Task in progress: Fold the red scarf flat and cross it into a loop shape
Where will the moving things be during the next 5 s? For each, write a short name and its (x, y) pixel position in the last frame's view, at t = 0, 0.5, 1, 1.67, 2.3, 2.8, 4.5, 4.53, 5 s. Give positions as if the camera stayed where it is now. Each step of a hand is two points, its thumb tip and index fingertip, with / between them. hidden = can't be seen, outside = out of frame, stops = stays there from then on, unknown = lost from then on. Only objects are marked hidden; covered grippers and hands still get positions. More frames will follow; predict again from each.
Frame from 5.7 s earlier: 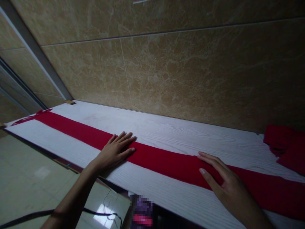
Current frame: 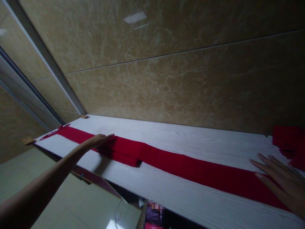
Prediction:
long red fringed scarf: hidden (145, 150) (146, 153) (146, 157) stops
right hand: (255, 176)/(248, 162) (264, 188)/(246, 177) (252, 180)/(242, 165) (250, 180)/(244, 164) (251, 180)/(245, 166) (251, 181)/(245, 166) (254, 182)/(247, 167) stops

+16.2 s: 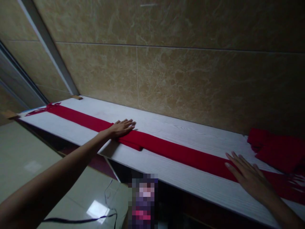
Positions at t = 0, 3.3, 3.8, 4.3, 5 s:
left hand: (134, 127)/(135, 123) (138, 124)/(135, 126) (165, 155)/(168, 141) (169, 151)/(170, 138) (200, 151)/(199, 140)

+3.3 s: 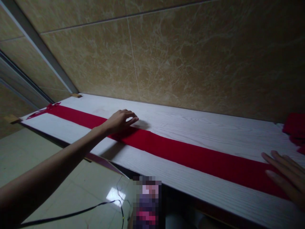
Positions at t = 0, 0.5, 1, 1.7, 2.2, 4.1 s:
left hand: (139, 119)/(136, 121) (173, 155)/(176, 137) (178, 149)/(178, 133) (219, 147)/(215, 133) (209, 145)/(207, 143) (220, 149)/(210, 145)

